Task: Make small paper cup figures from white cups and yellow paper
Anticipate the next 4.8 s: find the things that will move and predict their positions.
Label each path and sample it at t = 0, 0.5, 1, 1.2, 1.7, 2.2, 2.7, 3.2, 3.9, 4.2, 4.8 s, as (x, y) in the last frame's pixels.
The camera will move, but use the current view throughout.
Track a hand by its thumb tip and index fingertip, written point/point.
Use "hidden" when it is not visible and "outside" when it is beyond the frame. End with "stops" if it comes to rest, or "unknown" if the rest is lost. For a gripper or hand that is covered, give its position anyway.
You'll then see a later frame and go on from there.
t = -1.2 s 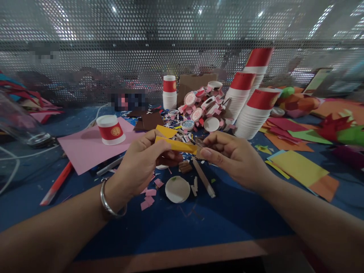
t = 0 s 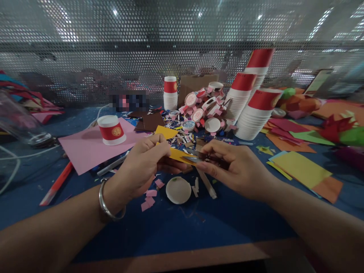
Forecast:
yellow paper strip: (179, 155) (179, 157) (180, 157) (179, 158) (182, 155) (178, 146) (181, 150) (183, 150) (179, 149) stops
small scissors: (200, 156) (200, 158) (200, 158) (200, 158) (202, 148) (201, 147) (203, 151) (203, 148) (202, 155) (203, 158) (203, 159)
left hand: (176, 151)/(171, 148) (176, 151)/(170, 148) (180, 153)/(171, 152) (179, 153)/(170, 153) (179, 150)/(179, 149) (178, 145)/(167, 144) (182, 151)/(169, 151) (182, 150)/(178, 142) (177, 148)/(178, 145) (178, 150)/(180, 148) (180, 146)/(177, 140)
right hand: (196, 165)/(200, 161) (196, 166)/(201, 164) (197, 165)/(201, 165) (197, 164)/(202, 165) (201, 153)/(207, 157) (200, 150)/(206, 157) (201, 153)/(206, 159) (202, 153)/(208, 162) (196, 161)/(203, 162) (196, 165)/(202, 166) (198, 165)/(203, 169)

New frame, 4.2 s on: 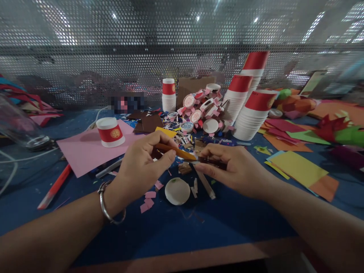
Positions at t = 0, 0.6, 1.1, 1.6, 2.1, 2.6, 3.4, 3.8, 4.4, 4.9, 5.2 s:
yellow paper strip: (177, 152) (177, 149) (175, 146) (167, 140) (184, 164) (194, 174) (190, 154) (191, 157) (194, 159) (189, 159) (195, 154)
small scissors: (201, 159) (201, 160) (201, 159) (200, 157) (200, 151) (198, 152) (199, 150) (198, 152) (201, 147) (210, 144) (212, 139)
left hand: (177, 151)/(179, 149) (179, 147)/(176, 142) (183, 149)/(181, 144) (170, 136)/(166, 136) (191, 157)/(185, 159) (208, 169)/(194, 173) (191, 158)/(186, 163) (193, 161)/(187, 167) (195, 161)/(195, 169) (190, 164)/(189, 176) (192, 159)/(192, 175)
right hand: (194, 166)/(201, 167) (197, 166)/(202, 169) (196, 165)/(200, 170) (195, 164)/(203, 165) (197, 155)/(206, 162) (195, 158)/(203, 164) (197, 155)/(206, 164) (195, 159)/(203, 166) (199, 151)/(205, 156) (200, 156)/(207, 156) (201, 151)/(204, 151)

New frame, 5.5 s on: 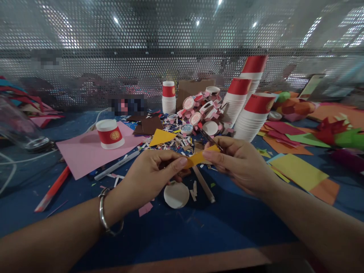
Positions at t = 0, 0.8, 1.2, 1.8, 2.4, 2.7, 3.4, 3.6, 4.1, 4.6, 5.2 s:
yellow paper strip: (198, 158) (195, 164) (195, 171) (193, 175) (176, 155) (176, 158) (186, 168) (186, 169) (171, 156) (170, 155) (169, 154)
small scissors: (213, 142) (209, 147) (205, 152) (206, 151) (196, 157) (195, 159) (195, 162) (195, 163) (203, 159) (210, 160) (224, 176)
left hand: (190, 161)/(190, 174) (170, 149)/(169, 146) (193, 177)/(190, 179) (198, 174)/(188, 174) (181, 157)/(172, 138) (183, 160)/(183, 142) (188, 174)/(198, 153) (189, 174)/(199, 154) (172, 169)/(182, 149) (162, 174)/(175, 155) (160, 174)/(177, 158)
right hand: (200, 155)/(205, 153) (195, 163)/(200, 159) (192, 168)/(199, 167) (193, 163)/(202, 166) (196, 155)/(197, 171) (193, 161)/(193, 175) (191, 170)/(203, 183) (191, 170)/(207, 186) (195, 163)/(209, 174) (205, 161)/(222, 168) (216, 175)/(229, 180)

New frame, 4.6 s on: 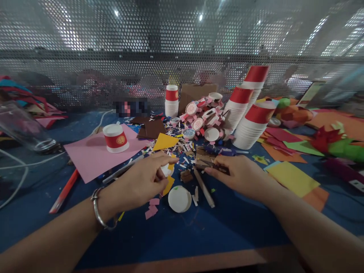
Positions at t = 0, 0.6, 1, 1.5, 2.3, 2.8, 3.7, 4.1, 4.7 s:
yellow paper strip: (175, 162) (174, 160) (167, 157) (165, 150) (159, 153) (160, 154) (156, 149) (160, 152) (164, 158)
small scissors: (212, 165) (224, 180) (225, 188) (225, 192) (225, 192) (225, 192) (225, 192) hidden hidden
white pen: (204, 188) (204, 188) (204, 188) (204, 188) (204, 188) (204, 188) (204, 188) (206, 190) (218, 182)
blue glue gun: (225, 151) (225, 151) (225, 151) (233, 158) (218, 149) hidden hidden (211, 144) (211, 144)
left hand: (167, 179)/(180, 160) (165, 179)/(181, 164) (167, 163)/(176, 153) (168, 153)/(172, 144) (161, 156)/(162, 147) (163, 155)/(161, 148) (159, 147)/(155, 145) (164, 152)/(159, 149) (168, 159)/(167, 162)
right hand: (207, 167)/(223, 174) (217, 180)/(229, 185) (230, 184)/(238, 182) (241, 171)/(243, 165) (230, 165)/(226, 159) (197, 166)/(195, 172) (209, 156)/(211, 160) (208, 178)/(203, 185) (202, 172)/(201, 178)

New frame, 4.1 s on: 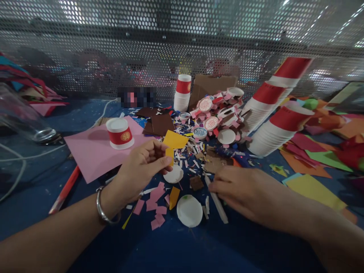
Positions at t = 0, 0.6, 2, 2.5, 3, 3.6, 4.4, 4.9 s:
yellow paper strip: (169, 155) (174, 163) (190, 180) stops
white pen: (216, 199) (236, 198) (227, 208) (226, 206) (226, 202) (227, 203) (228, 209) (227, 208)
left hand: (174, 156)/(168, 151) (179, 165)/(177, 168) (196, 186)/(189, 197) (197, 186)/(189, 195) (195, 185)/(190, 193) (194, 184)/(191, 191) (195, 185)/(189, 194) (196, 186)/(190, 196)
right hand: (222, 189)/(215, 196) (220, 188)/(219, 195) (214, 197)/(210, 205) (213, 195)/(209, 202) (215, 191)/(211, 196) (215, 193)/(213, 199) stops

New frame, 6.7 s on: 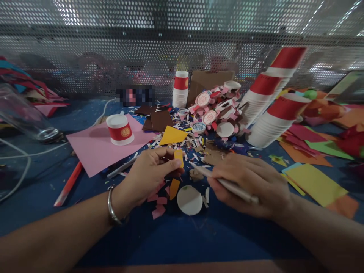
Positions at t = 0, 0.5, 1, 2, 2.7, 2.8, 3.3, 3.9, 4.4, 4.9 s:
yellow paper strip: (179, 158) (179, 155) (183, 162) (178, 155) (167, 143) (168, 144) (174, 157) (182, 168) (207, 168) (217, 170)
white pen: (225, 183) (223, 163) hidden hidden (229, 178) (229, 178) (229, 178) (229, 178) hidden hidden
left hand: (185, 161)/(183, 163) (185, 160)/(179, 147) (186, 167)/(179, 156) (181, 161)/(175, 150) (171, 147)/(166, 141) (172, 147)/(166, 143) (178, 156)/(172, 159) (187, 167)/(181, 168) (207, 169)/(206, 171) (201, 174)/(195, 168)
right hand: (213, 176)/(211, 181) (212, 161)/(209, 160) unknown

